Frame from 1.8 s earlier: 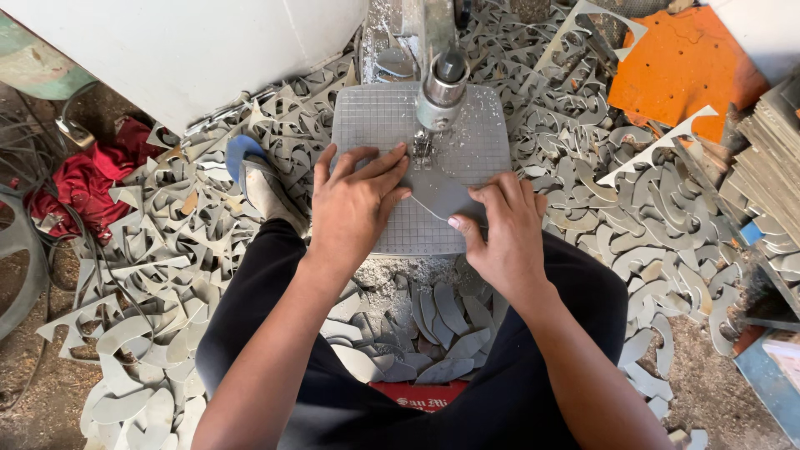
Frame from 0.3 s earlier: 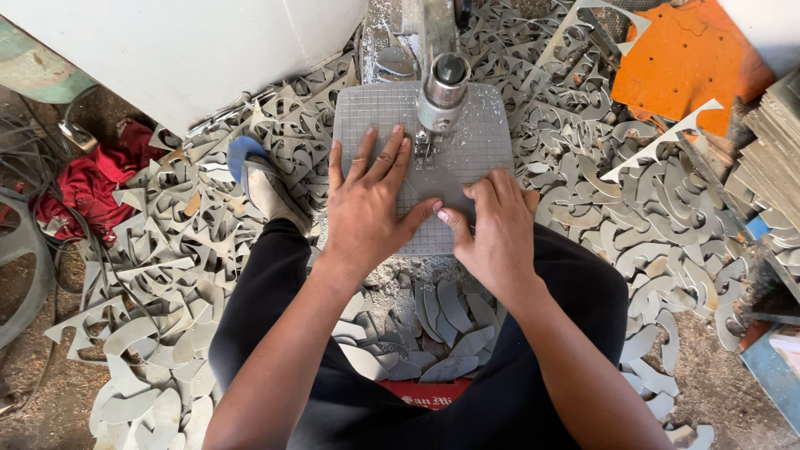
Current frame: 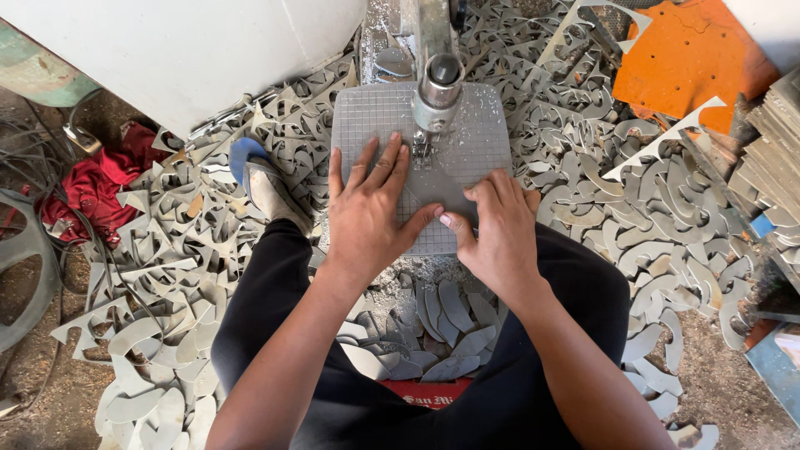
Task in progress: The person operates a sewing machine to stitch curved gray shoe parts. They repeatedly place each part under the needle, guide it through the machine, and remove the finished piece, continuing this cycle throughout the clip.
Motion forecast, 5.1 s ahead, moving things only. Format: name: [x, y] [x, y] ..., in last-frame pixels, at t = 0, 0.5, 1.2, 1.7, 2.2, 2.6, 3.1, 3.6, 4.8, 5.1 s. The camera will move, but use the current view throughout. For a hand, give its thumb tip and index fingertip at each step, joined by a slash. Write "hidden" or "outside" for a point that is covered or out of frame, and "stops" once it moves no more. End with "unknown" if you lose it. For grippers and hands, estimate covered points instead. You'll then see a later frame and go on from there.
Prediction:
curved gray shoe part: [438, 190] [435, 187] [435, 183] [431, 181] [430, 189] [428, 186] [427, 180] [425, 176] [419, 176] [412, 173]
left hand: [443, 209]/[403, 143] [448, 200]/[406, 134] [434, 192]/[413, 125] [426, 183]/[425, 121] [424, 190]/[410, 138] [436, 213]/[408, 139] [434, 211]/[415, 129] [429, 203]/[424, 124] [439, 220]/[412, 135] [427, 215]/[395, 129]
right hand: [445, 218]/[468, 197] [445, 211]/[469, 190] [430, 209]/[459, 194] [421, 205]/[450, 197] [426, 217]/[454, 191] [438, 234]/[453, 201] [430, 232]/[451, 196] [414, 231]/[444, 199] [452, 189]/[454, 144] [453, 185]/[454, 145]

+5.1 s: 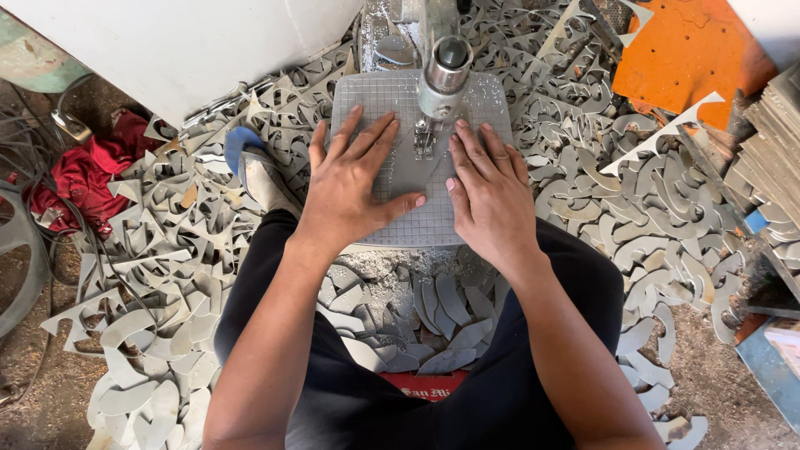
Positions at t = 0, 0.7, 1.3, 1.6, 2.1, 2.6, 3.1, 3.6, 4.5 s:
curved gray shoe part: [414, 166] [414, 153] [414, 145] [414, 142] [416, 139] [429, 135] [440, 138] [401, 226] hidden
left hand: [428, 208]/[396, 120] [420, 198]/[380, 112] [409, 180]/[362, 100] [408, 173]/[359, 95] [407, 156]/[357, 87] [400, 141]/[421, 115] [397, 106]/[403, 86] [428, 261]/[425, 236] [420, 316]/[422, 309]
right hand: [454, 179]/[456, 137] [454, 181]/[454, 145] [453, 187]/[452, 152] [452, 187]/[450, 153] [453, 191]/[450, 156] [450, 193]/[448, 158] [454, 200]/[455, 171] [446, 261]/[438, 222] [475, 314]/[478, 306]

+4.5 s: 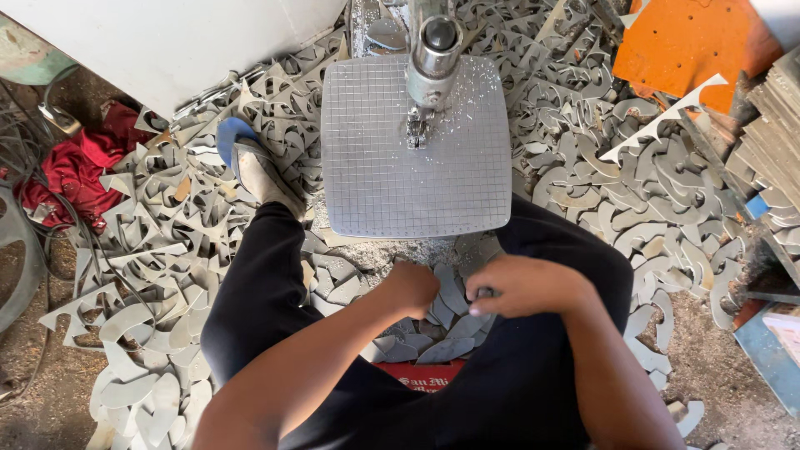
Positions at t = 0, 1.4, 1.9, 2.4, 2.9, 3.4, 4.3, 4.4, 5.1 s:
curved gray shoe part: hidden hidden [448, 218] [431, 184] [434, 167] [436, 161] stops
left hand: [417, 308]/[419, 301] [450, 305]/[437, 286] [405, 188]/[394, 191] [386, 186]/[374, 169] [403, 194]/[391, 164] [407, 191]/[397, 164] [409, 188]/[396, 162] [409, 187]/[396, 161] [403, 179]/[395, 152]
right hand: [473, 306]/[475, 297] [466, 290]/[459, 255] [495, 232]/[487, 200] [471, 188]/[484, 146] [465, 183]/[473, 143] [467, 175]/[473, 134] [466, 171]/[472, 129] stops

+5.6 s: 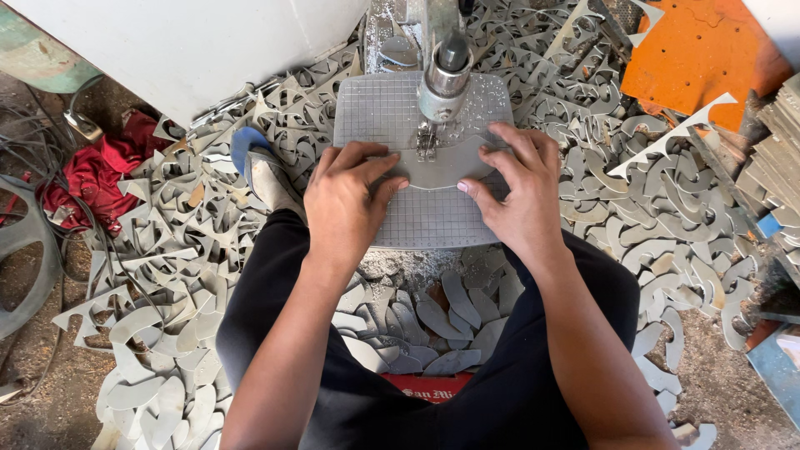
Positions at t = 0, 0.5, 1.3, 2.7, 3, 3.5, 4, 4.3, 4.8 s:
left hand: [405, 184]/[397, 154] [403, 172]/[391, 144] [446, 182]/[391, 120] [441, 186]/[409, 127] [442, 184]/[411, 118] [437, 183]/[416, 116] [427, 171]/[426, 112] [422, 165]/[427, 108] [419, 154]/[427, 104]
right hand: [463, 188]/[483, 162] [453, 192]/[481, 180] [465, 194]/[474, 185] [435, 207]/[469, 185] [448, 217]/[469, 187] [439, 215]/[465, 190] [422, 213]/[452, 191] [416, 207]/[446, 188] [409, 203]/[440, 178]

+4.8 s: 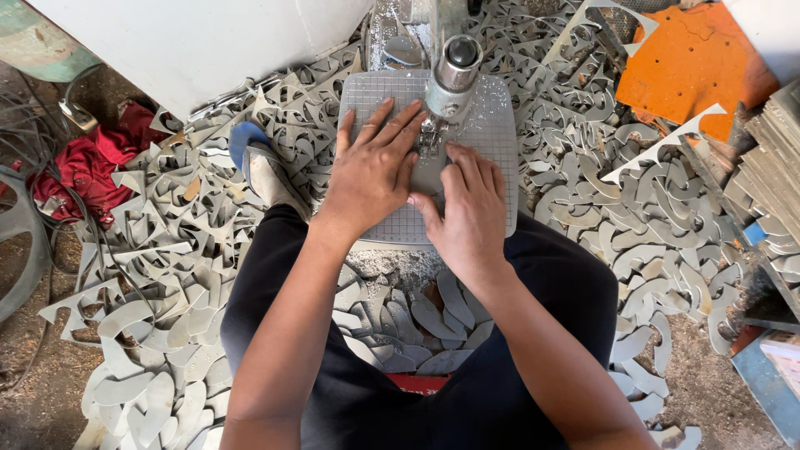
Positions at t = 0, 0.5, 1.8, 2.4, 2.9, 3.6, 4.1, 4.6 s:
curved gray shoe part: [428, 169] [426, 168] [426, 154] [428, 148] [429, 143] [434, 131] [437, 127] [442, 125]
left hand: [423, 150]/[431, 100] [432, 199]/[411, 136] [421, 181]/[411, 133] [420, 173]/[412, 129] [422, 166]/[416, 122] [420, 156]/[421, 116] [423, 148]/[424, 109] [425, 143]/[432, 110]
right hand: [410, 199]/[442, 174] [449, 203]/[455, 149] [458, 186]/[451, 146] [456, 182]/[451, 140] [453, 178]/[451, 136] [452, 177]/[453, 136] [450, 173]/[453, 129] [450, 171]/[453, 123]

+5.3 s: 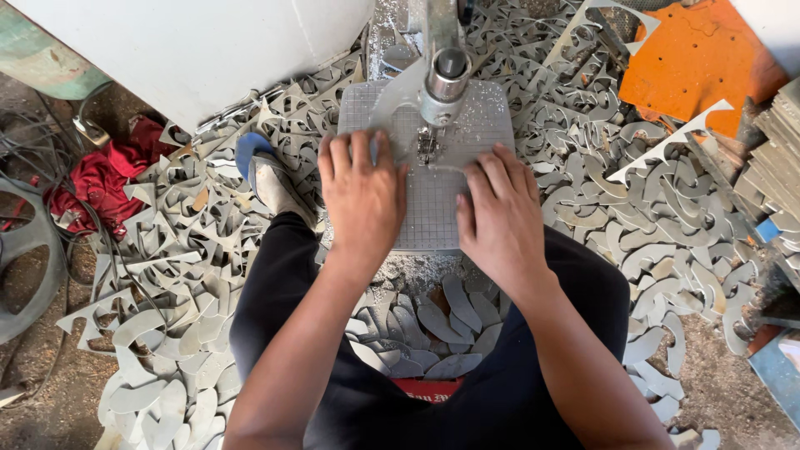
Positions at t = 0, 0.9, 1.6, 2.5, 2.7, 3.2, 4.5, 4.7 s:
curved gray shoe part: [391, 100] [420, 216] hidden hidden hidden hidden hidden hidden
curved gray shoe part: hidden hidden hidden hidden [492, 313] [446, 217] [450, 194] [450, 195]
left hand: [407, 159]/[381, 121] [447, 275]/[450, 255] [448, 324]/[447, 306] [444, 320]/[440, 310] [464, 296]/[470, 290] [422, 240]/[409, 189] [423, 209]/[413, 178] [421, 207]/[413, 177]
right hand: [465, 196]/[473, 169] [481, 257]/[468, 240] [443, 353]/[460, 346] [474, 291]/[480, 290] [515, 267]/[497, 254] [483, 195]/[482, 190] [463, 226]/[471, 184] [462, 224]/[472, 182]

